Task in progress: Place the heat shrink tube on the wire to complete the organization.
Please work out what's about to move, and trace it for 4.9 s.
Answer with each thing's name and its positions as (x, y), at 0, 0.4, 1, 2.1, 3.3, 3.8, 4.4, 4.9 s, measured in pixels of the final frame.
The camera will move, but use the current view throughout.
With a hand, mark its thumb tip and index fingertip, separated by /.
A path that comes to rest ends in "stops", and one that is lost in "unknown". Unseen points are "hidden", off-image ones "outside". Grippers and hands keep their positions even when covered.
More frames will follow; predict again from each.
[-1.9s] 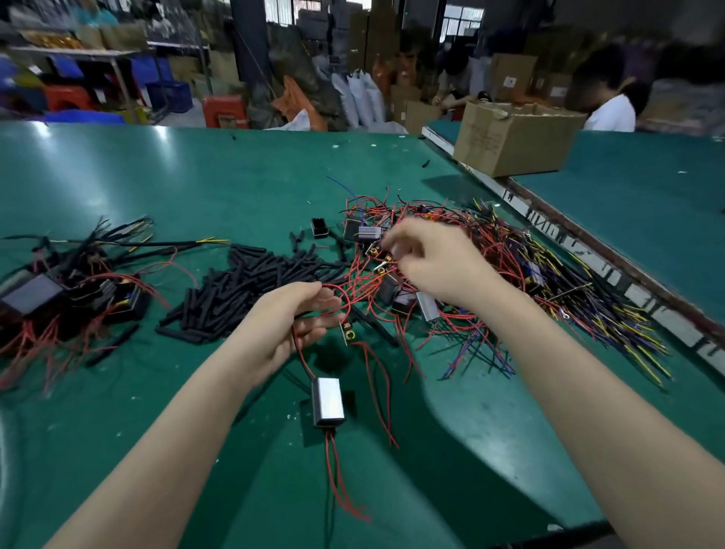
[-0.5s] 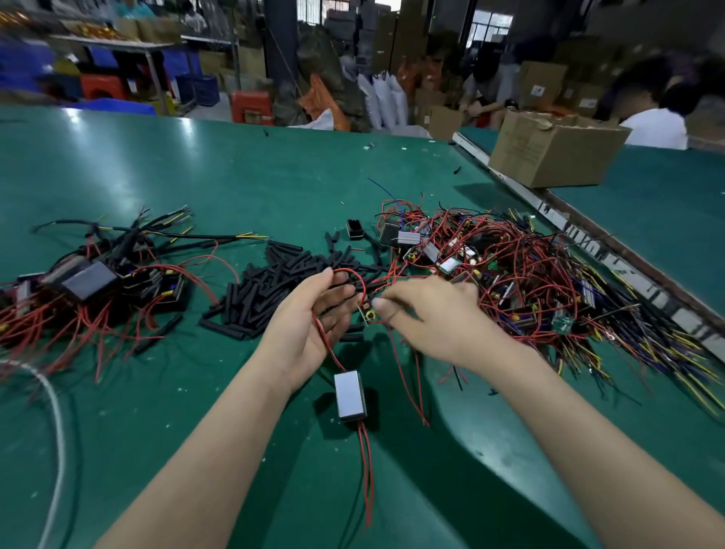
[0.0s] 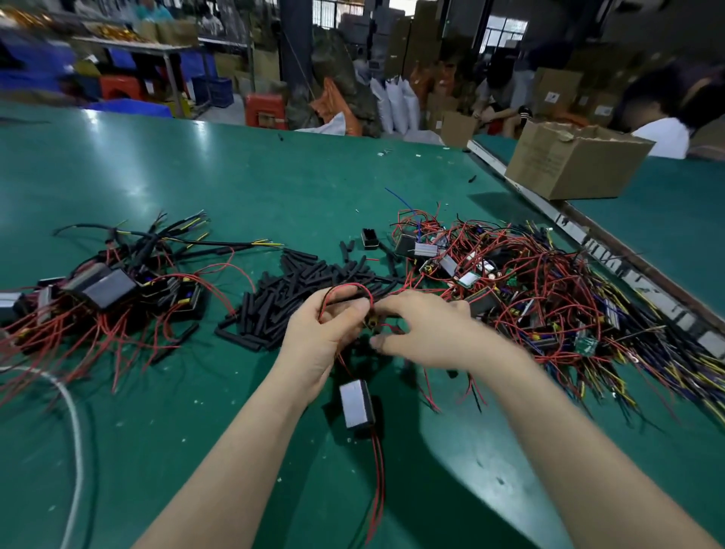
circuit board wired to a grey box with red leads: (356, 374) (338, 339) (342, 346) (355, 353) (395, 323) (430, 303) (467, 282) (402, 320)
small black open casing: (370, 238) (370, 238) (360, 225) (389, 291) (399, 358) (402, 352) (404, 346) (391, 327)
left hand: (367, 304)/(359, 291) (322, 278)/(322, 269) (334, 278)/(341, 282) (374, 312)/(358, 282) (417, 331)/(384, 280) (377, 313)/(391, 309) (408, 368)/(421, 332) (401, 349)/(399, 299)
right hand: (372, 331)/(370, 315) (377, 236)/(382, 223) (361, 228)/(364, 227) (400, 307)/(396, 304) (409, 309)/(390, 322) unknown

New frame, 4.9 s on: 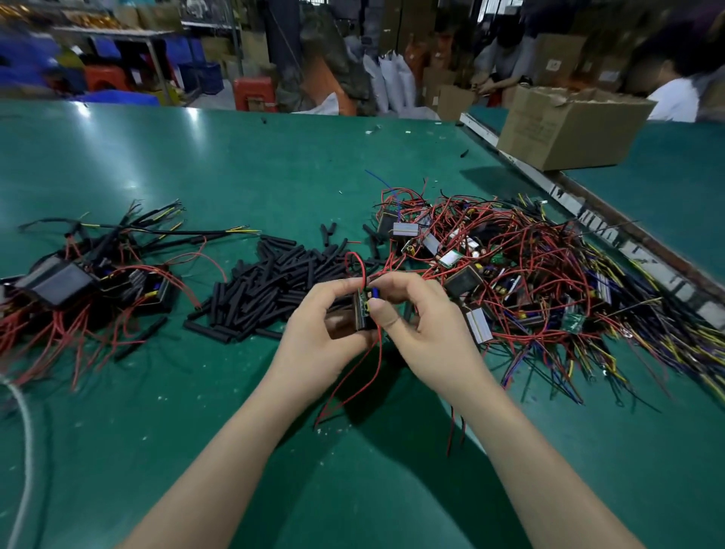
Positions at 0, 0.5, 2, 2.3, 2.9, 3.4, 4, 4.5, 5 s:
circuit board wired to a grey box with red leads: (373, 303) (377, 313) (376, 283) (362, 310) (302, 280) (316, 270) (295, 270) (331, 308) (363, 276)
small black open casing: (360, 311) (364, 317) hidden hidden (289, 311) (303, 310) (286, 310) (290, 307) hidden
tangled bunch of red-wired modules: (504, 263) (504, 263) (494, 289) (503, 261) (517, 294) (499, 282) (553, 246) (508, 277) (551, 277)
left hand: (374, 334)/(368, 281) (374, 343)/(376, 293) (356, 277)/(376, 299) (378, 304)/(379, 319) (304, 273)/(318, 283) (317, 263)/(339, 269) (295, 259)/(310, 267) (323, 298)/(346, 297) (513, 297)/(440, 320)
right hand: (370, 301)/(368, 284) (372, 317)/(380, 300) (425, 214)/(427, 203) (386, 313)/(380, 255) (585, 182)/(578, 192) (471, 213)/(512, 187) (668, 134)/(652, 111) (542, 215)/(541, 245) (559, 147)/(555, 126)

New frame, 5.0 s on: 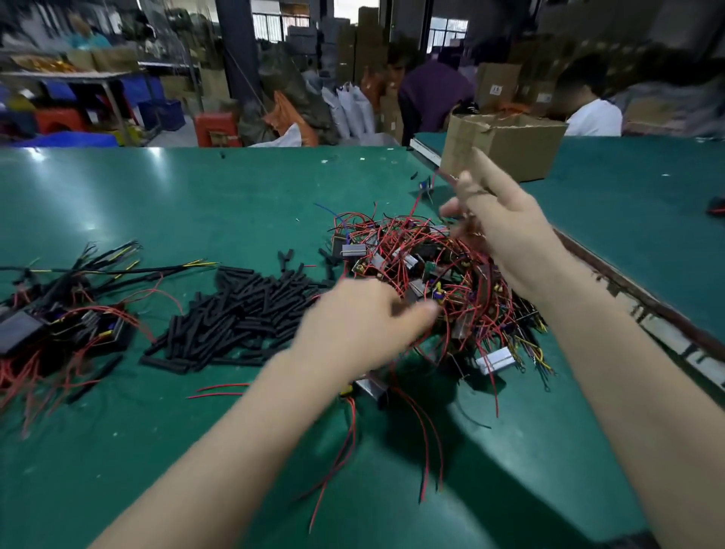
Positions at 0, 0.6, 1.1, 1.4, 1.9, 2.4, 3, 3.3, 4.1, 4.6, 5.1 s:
circuit board wired to a grey box with red leads: (306, 297) (338, 256) (293, 320) (309, 333) (308, 362) (331, 289) (301, 276) (246, 270) (338, 348) (333, 371) (335, 396)
small black open casing: hidden hidden hidden (302, 298) (307, 277) (312, 254) (251, 255) (179, 240) (326, 283) (334, 301) (332, 318)
grey module with yellow capacitor board and red wires: (366, 387) (366, 387) (366, 387) (366, 387) (366, 387) (366, 387) (351, 387) (400, 324) hidden hidden hidden
tangled bunch of red-wired modules: (453, 283) (469, 265) (479, 260) (440, 283) stops
left hand: (435, 303)/(379, 330) (366, 201)/(382, 221) (319, 234)/(335, 252) (345, 257)/(361, 273) (348, 288)/(348, 307) (350, 198)/(364, 210) (284, 193)/(308, 210) (206, 158)/(241, 171) (284, 288)/(300, 270) (300, 316)/(300, 309) (298, 367)/(321, 321)
right hand: (460, 174)/(459, 156) (517, 214)/(526, 240) (544, 193)/(550, 201) (455, 256)/(465, 225) (388, 318)/(392, 309) (417, 335)/(413, 332) (333, 396)/(341, 328) (398, 328)/(391, 301) (326, 282)/(330, 270) (349, 274)/(329, 306) (343, 288)/(341, 316)

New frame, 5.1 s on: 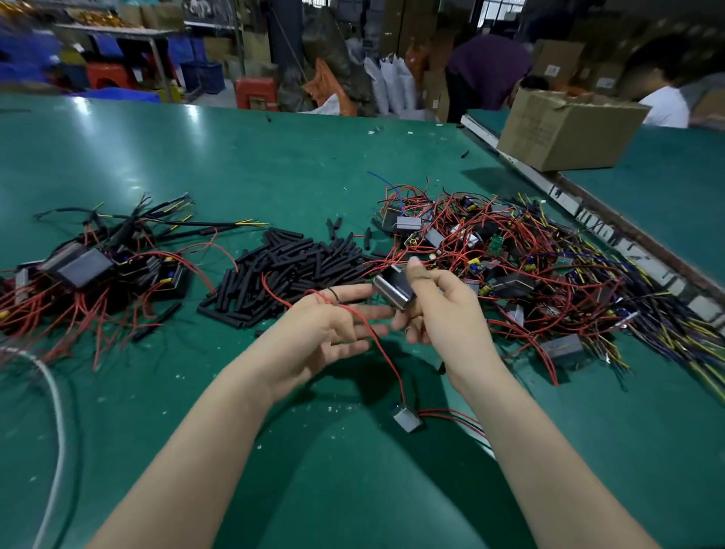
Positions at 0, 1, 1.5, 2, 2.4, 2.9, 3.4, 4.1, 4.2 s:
circuit board wired to a grey box with red leads: (391, 368) (324, 319) (390, 193) (381, 293) (379, 306) (376, 307) (367, 306) (364, 314) (363, 316)
small black open casing: (394, 288) (351, 284) (331, 282) (362, 293) (369, 304) (368, 302) (359, 304) (356, 312) (356, 314)
left hand: (354, 334)/(382, 290) (330, 281)/(341, 285) (337, 268)/(340, 258) (355, 279)/(379, 281) (372, 290)/(393, 300) (367, 290)/(391, 283) (360, 289)/(367, 284) stops
right hand: (410, 258)/(402, 287) (328, 269)/(314, 270) (439, 138)/(427, 132) (399, 251)/(395, 243) (380, 273)/(389, 272) (377, 296)/(372, 279) (366, 304)/(367, 285) (361, 313)/(362, 305) (361, 315)/(363, 305)

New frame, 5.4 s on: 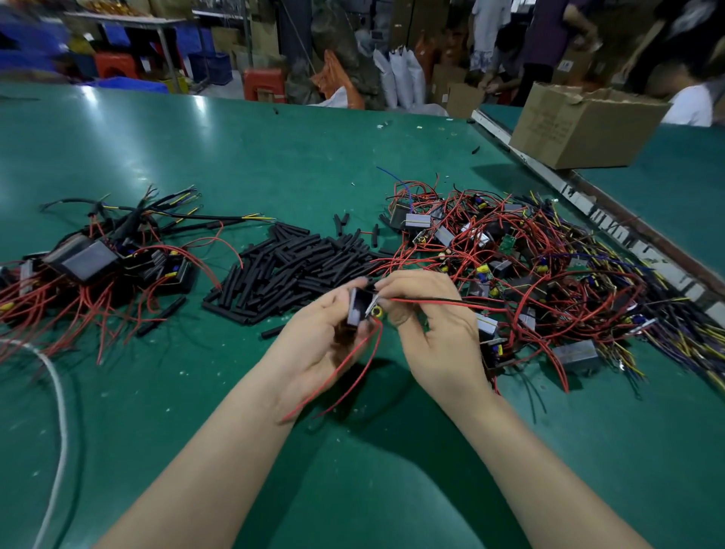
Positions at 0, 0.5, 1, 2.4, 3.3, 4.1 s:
small black open casing: (358, 308) hidden hidden (371, 299) (374, 307) (375, 307)

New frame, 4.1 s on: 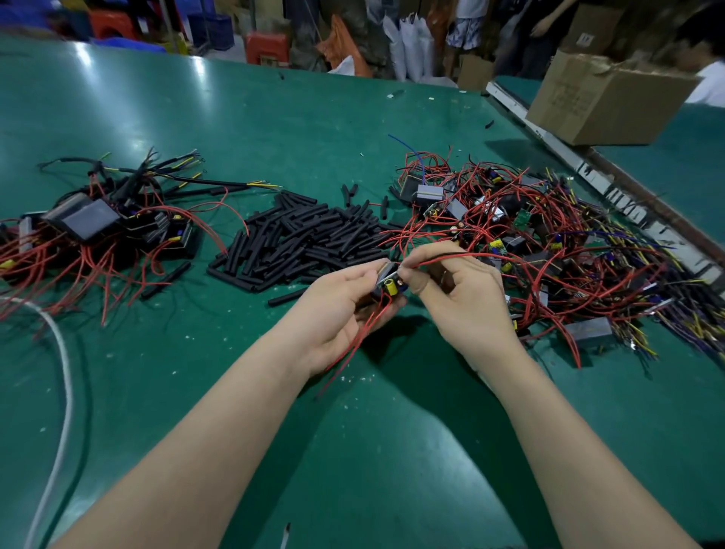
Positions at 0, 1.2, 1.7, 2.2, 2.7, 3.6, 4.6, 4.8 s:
circuit board wired to a grey box with red leads: (392, 286) (388, 290) (385, 281) (396, 276) (400, 274) (383, 287) (380, 330) (409, 271)
small black open casing: (385, 278) hidden (371, 282) (386, 273) (386, 268) (376, 281) (364, 338) (402, 288)
left hand: (379, 272)/(400, 260) (396, 288)/(414, 284) (388, 287)/(401, 281) (385, 282)/(384, 268) (379, 276)/(388, 263) (383, 251)/(399, 257) (405, 259)/(398, 252) (355, 221)/(356, 212)
right hand: (405, 267)/(400, 267) (402, 274)/(399, 271) (384, 277)/(383, 268) (389, 277)/(388, 259) (387, 272)/(392, 255) (427, 236)/(415, 248) (398, 266)/(398, 272) (470, 215)/(471, 220)

